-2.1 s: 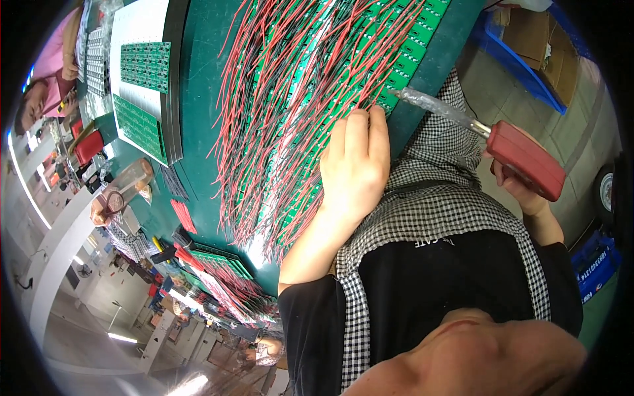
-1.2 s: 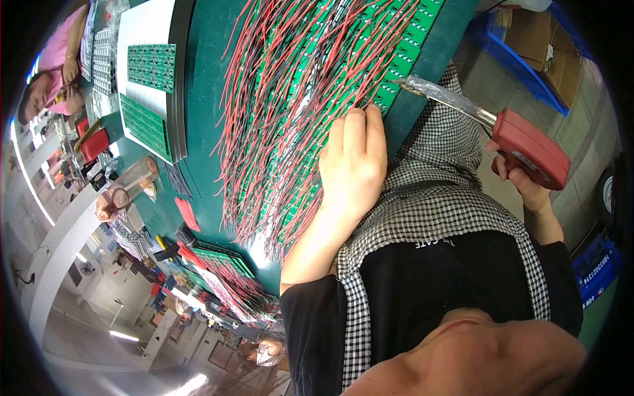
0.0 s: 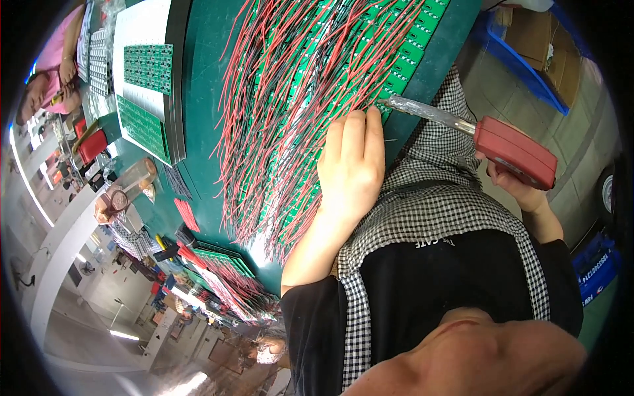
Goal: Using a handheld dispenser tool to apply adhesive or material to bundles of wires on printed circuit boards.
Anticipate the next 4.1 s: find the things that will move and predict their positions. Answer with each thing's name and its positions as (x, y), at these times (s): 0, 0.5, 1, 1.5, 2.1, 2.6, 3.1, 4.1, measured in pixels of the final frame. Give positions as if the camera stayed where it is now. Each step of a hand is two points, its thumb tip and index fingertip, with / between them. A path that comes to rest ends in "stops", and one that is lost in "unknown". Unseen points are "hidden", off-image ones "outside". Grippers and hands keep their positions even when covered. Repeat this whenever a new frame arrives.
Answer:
red soldering gun: (505, 148) (503, 150) (514, 146) (519, 142) (508, 154) (522, 148) (521, 142) (544, 136)
left hand: (367, 133)/(372, 109) (370, 135)/(370, 109) (367, 133)/(374, 110) (375, 123)/(384, 100) (374, 120)/(381, 97) (373, 119)/(379, 98) (380, 108)/(389, 87) (396, 110)/(404, 80)
right hand: (495, 183)/(489, 122) (491, 183)/(486, 121) (503, 179)/(495, 135) (509, 175)/(501, 134) (492, 176)/(497, 118) (506, 178)/(499, 125) (507, 169)/(501, 128) (531, 166)/(520, 115)

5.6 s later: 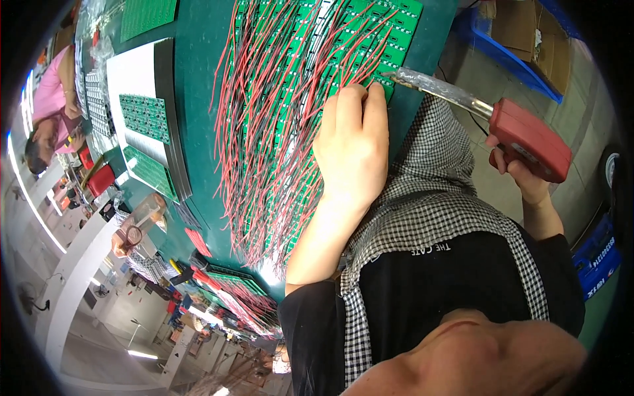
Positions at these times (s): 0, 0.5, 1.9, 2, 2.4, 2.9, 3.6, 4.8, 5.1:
red soldering gun: (520, 136) (515, 144) (526, 130) (529, 128) (539, 126) (539, 114) (524, 118) (554, 127) (548, 158)
left hand: (372, 112)/(371, 88) (371, 109)/(377, 88) (378, 93)/(379, 70) (377, 92)/(378, 70) (371, 91)/(370, 80) (382, 61)/(380, 57) (384, 63)/(379, 63) (216, 201)/(215, 198) (198, 188)/(194, 189)
right hand: (510, 171)/(497, 119) (499, 171)/(498, 112) (510, 161)/(506, 107) (515, 162)/(509, 106) (527, 158)/(520, 99) (529, 145)/(514, 105) (512, 146)/(506, 112) (538, 145)/(539, 112) (530, 179)/(537, 140)

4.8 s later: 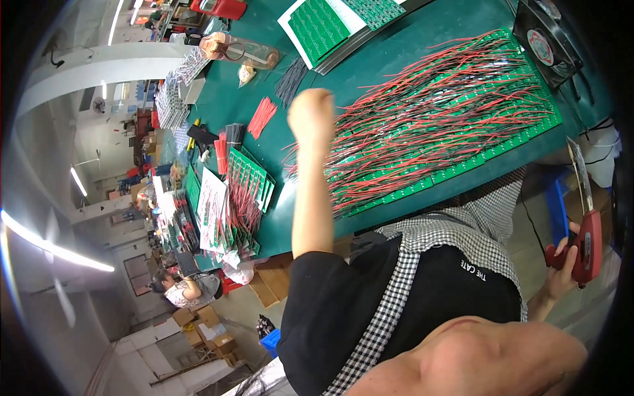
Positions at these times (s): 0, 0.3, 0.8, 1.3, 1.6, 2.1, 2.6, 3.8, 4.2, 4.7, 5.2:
red soldering gun: (587, 238) (581, 246) (582, 232) (594, 225) (589, 240) (592, 243) (580, 223) (565, 224) (578, 226) stops
short black wire: hidden hidden hidden hidden (289, 82) (284, 87) hidden hidden hidden (540, 122) (541, 123)
left hand: (336, 98)/(333, 97) (308, 84)/(302, 82) (294, 88)/(292, 86) (294, 87)/(292, 84) (288, 85)/(285, 84) (285, 89)/(283, 88) (529, 133)/(534, 127) unknown
right hand: (574, 243)/(583, 225) (566, 254)/(580, 232) (570, 243)/(577, 223) (585, 233)/(595, 213) (578, 244)/(586, 225) (580, 249)/(589, 230) (569, 230)/(571, 209) (550, 228)/(568, 203) (568, 234)/(571, 209) (568, 225)/(568, 205) (564, 229)/(573, 205)

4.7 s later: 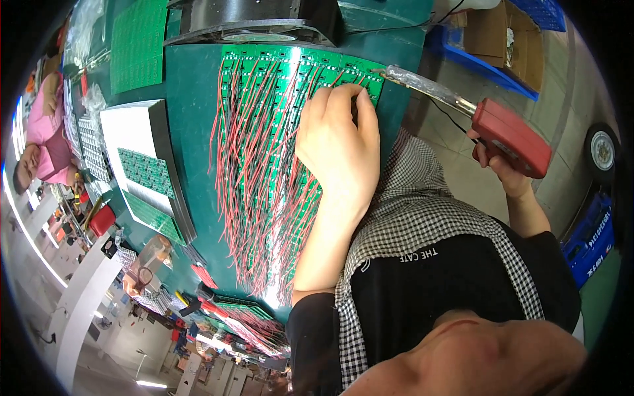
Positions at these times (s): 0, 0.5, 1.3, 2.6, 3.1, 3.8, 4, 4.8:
red soldering gun: (503, 134) (500, 133) (525, 133) (552, 171) (553, 170) (551, 173) (550, 174) (535, 160)
green circuit board panel with wires: (299, 73) (299, 73) (307, 69) (241, 81) (231, 73) (253, 102) (233, 115) (243, 188)
left hand: (363, 97)/(356, 96) (364, 93)/(357, 94) (380, 114)/(339, 83) (299, 79)/(284, 49) (288, 78)/(249, 50) (321, 123)/(301, 100) (281, 134)/(290, 103) (305, 195)/(300, 176)
right hand: (487, 163)/(474, 128) (486, 163)/(481, 115) (507, 159)/(497, 112) (536, 183)/(545, 154) (537, 188)/(548, 160) (534, 184)/(542, 156) (534, 185)/(543, 155) (525, 180)/(528, 147)

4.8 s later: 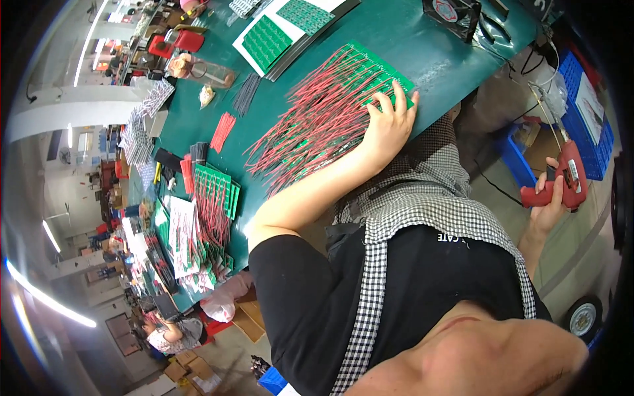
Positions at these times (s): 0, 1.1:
green circuit board panel with wires: (372, 75) (361, 84)
left hand: (410, 113)/(425, 92) (355, 136)/(390, 128)

